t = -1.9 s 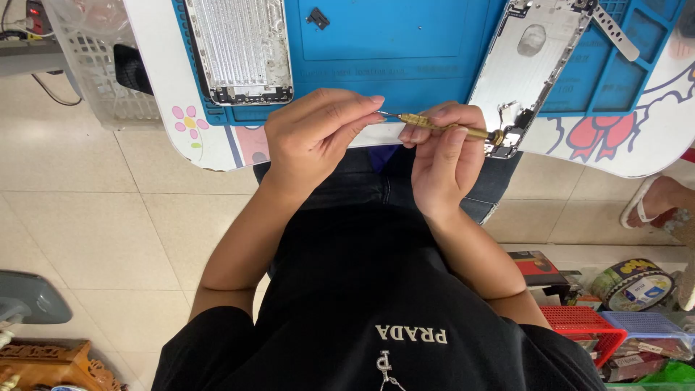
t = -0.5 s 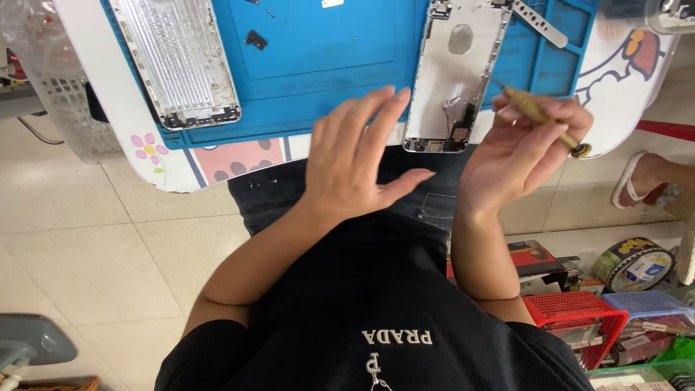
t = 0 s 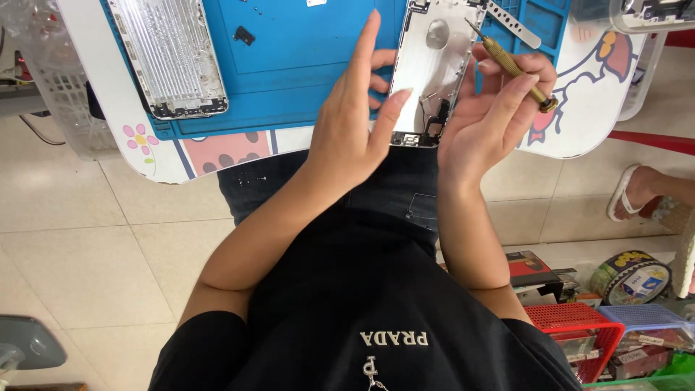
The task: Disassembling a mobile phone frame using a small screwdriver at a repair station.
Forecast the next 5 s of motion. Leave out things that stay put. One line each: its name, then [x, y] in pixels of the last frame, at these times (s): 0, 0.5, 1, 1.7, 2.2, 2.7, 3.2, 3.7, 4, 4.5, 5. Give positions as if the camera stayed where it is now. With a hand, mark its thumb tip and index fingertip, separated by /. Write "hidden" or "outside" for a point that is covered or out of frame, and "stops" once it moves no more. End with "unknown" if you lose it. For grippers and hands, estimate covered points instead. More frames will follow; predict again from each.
gold precision screwdriver: [510, 66] [440, 131] [396, 130] [404, 135] [406, 116] [458, 77] [446, 77] [442, 89] stops
silver phone back housing with logo cutout: [430, 67] [373, 113] [366, 116] [375, 114] [387, 114] [391, 86] [393, 70] [400, 74] stops
left hand: [409, 92]/[366, 24] [326, 61]/[367, 53] [327, 70]/[365, 83] [338, 77]/[373, 98] [350, 83]/[380, 90] [382, 51]/[379, 37] [388, 63]/[381, 23] [391, 90]/[390, 58] [390, 89]/[389, 59] [388, 90]/[381, 72] [393, 89]/[382, 72]
right hand: [531, 85]/[518, 71] [454, 138]/[467, 119] [390, 124]/[402, 120] [418, 133]/[420, 118] [410, 117]/[420, 107] [459, 73]/[463, 68] [445, 68]/[450, 64] [437, 78]/[442, 76] [435, 81]/[441, 80] stops

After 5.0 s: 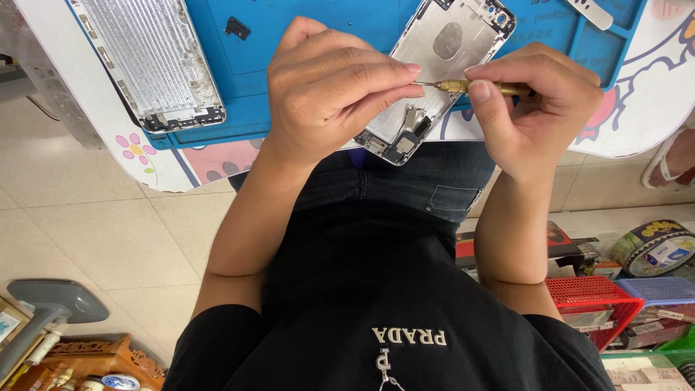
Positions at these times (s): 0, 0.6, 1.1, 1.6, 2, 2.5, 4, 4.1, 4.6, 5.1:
gold precision screwdriver: [478, 86] [478, 86] [484, 68] [495, 65] [487, 134] [403, 208] [413, 246] [410, 254] [424, 246] [426, 245]
silver phone back housing with logo cutout: [433, 74] [433, 74] [434, 76] [440, 86] [422, 157] [395, 205] [419, 200] [413, 204] [424, 207] [426, 208]
left hand: [423, 92]/[410, 73] [422, 94]/[409, 54] [434, 170]/[388, 45] [421, 167]/[377, 27] [386, 250]/[395, 95] [342, 172]/[383, 177] [369, 224]/[371, 166] [365, 224]/[364, 151] [367, 232]/[378, 193] [368, 233]/[374, 204]
right hand: [474, 75]/[481, 73] [475, 73]/[480, 71] [482, 71]/[499, 55] [498, 64]/[507, 60] [487, 126]/[504, 115] [406, 200]/[428, 185] [428, 264]/[444, 250] [428, 267]/[446, 249] [444, 260]/[459, 246] [444, 255]/[460, 243]

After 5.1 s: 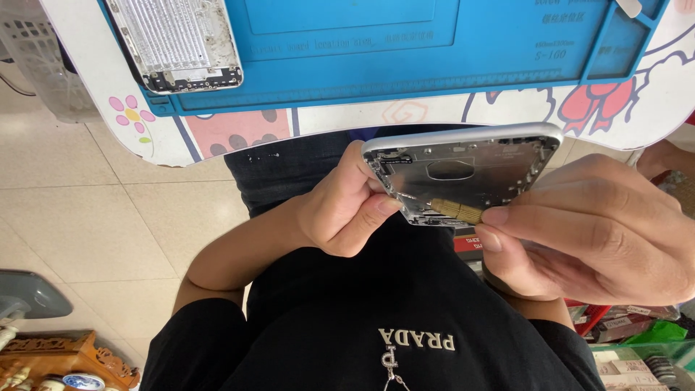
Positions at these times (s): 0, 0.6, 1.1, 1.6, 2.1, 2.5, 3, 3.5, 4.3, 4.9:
gold precision screwdriver: [462, 211] [461, 208] [459, 205] [454, 198] [467, 189] [476, 187] [473, 182] [458, 183] [442, 173] [446, 165]
silver phone back housing with logo cutout: [453, 179] [455, 178] [455, 176] [451, 169] [459, 172] [466, 171] [460, 169] [449, 169] [438, 159] [435, 147]
left hand: [391, 205]/[399, 174] [394, 202]/[399, 177] [392, 203]/[394, 181] [388, 197]/[393, 172] [391, 191]/[397, 171] [394, 189]/[398, 171] [388, 184]/[393, 168] [382, 186]/[386, 169] [375, 173]/[385, 154] [377, 171]/[390, 150]
right hand: [477, 223]/[503, 205] [478, 219]/[499, 204] [476, 214]/[498, 201] [471, 228]/[490, 198] [466, 203]/[502, 188] [482, 208]/[523, 178] [475, 197]/[516, 167] [463, 203]/[493, 175] [452, 187]/[474, 171] [453, 166]/[478, 155]

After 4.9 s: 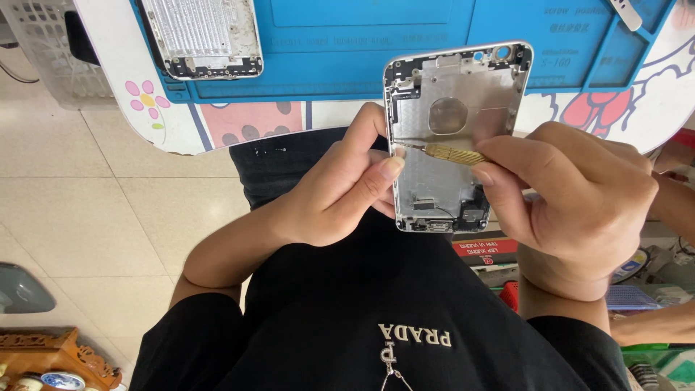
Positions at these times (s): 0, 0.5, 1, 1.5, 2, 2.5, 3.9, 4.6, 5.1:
gold precision screwdriver: [460, 156] [462, 160] [460, 149] [583, 118] [527, 121] [486, 121] [487, 124] [508, 127] [536, 109]
silver phone back housing with logo cutout: [450, 139] [458, 145] [452, 138] [410, 90] [423, 98] [389, 134] [391, 149] [401, 166] [412, 166]
left hand: [394, 160]/[405, 142] [395, 161]/[407, 141] [396, 153]/[410, 132] [371, 127]/[360, 60] [387, 150]/[386, 99] [369, 188]/[347, 28] [349, 190]/[353, 65] [355, 220]/[353, 75] [376, 232]/[353, 73]
right hand: [467, 157]/[492, 147] [465, 173]/[501, 161] [469, 150]/[498, 146] [609, 149]/[546, 139] [418, 164]/[486, 143] [410, 210]/[466, 156] [418, 219]/[467, 152] [441, 235]/[491, 172] [460, 247]/[503, 169]

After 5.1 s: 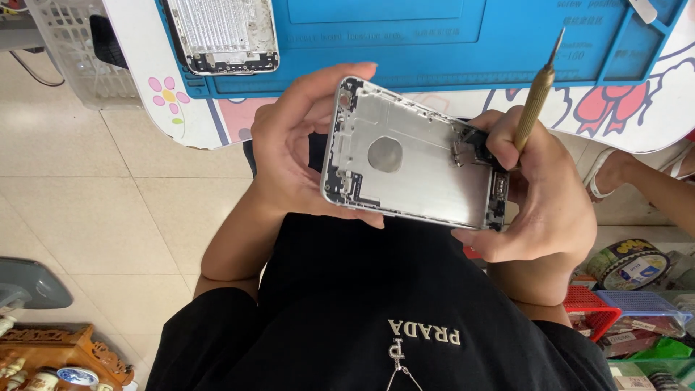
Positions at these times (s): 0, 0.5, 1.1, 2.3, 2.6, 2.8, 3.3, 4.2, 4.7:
gold precision screwdriver: [535, 100] [532, 94] [546, 159] [516, 129] [498, 133] [496, 132] [503, 122] [527, 94] [514, 66]
silver phone back housing with logo cutout: [415, 156] [418, 144] [422, 138] [412, 126] [406, 128] [404, 132] [407, 137] [412, 140] [418, 106]
left hand: [380, 219]/[358, 66] [395, 215]/[367, 153] [370, 160]/[362, 172] [392, 174]/[376, 62] [378, 170]/[363, 49] [378, 176]/[349, 52] [366, 177]/[350, 54] [350, 186]/[350, 61] [366, 138]/[356, 36]
right hand: [462, 236]/[504, 159] [463, 229]/[507, 153] [450, 204]/[524, 174] [442, 190]/[492, 116] [434, 195]/[480, 117] [432, 195]/[478, 117] [436, 201]/[479, 126] [445, 215]/[504, 151] [449, 200]/[492, 128]

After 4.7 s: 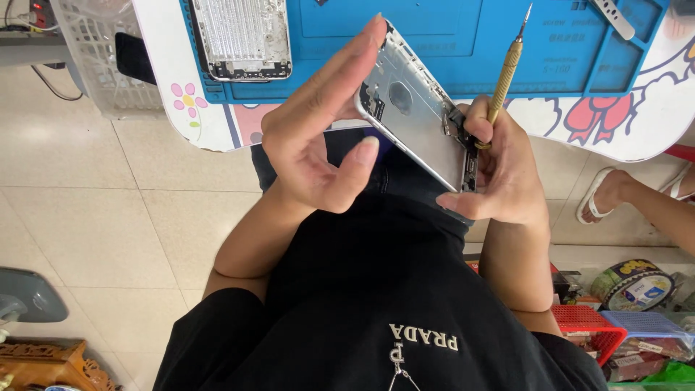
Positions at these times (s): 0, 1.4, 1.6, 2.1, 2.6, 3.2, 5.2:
gold precision screwdriver: [505, 78] [513, 73] [519, 73] [517, 78] [515, 98] [510, 91] [592, 75]
silver phone back housing with logo cutout: [417, 111] [419, 101] [419, 101] [417, 107] [426, 122] [425, 118] [500, 76]
left hand: [369, 135]/[363, 44] [365, 116]/[365, 44] [363, 112]/[363, 42] [354, 120]/[359, 55] [371, 139]/[378, 84] [366, 132]/[375, 80] outside
right hand: [446, 201]/[486, 135] [439, 191]/[486, 129] [437, 190]/[491, 131] [436, 192]/[490, 133] [443, 198]/[493, 142] [443, 193]/[494, 139] [521, 130]/[558, 49]

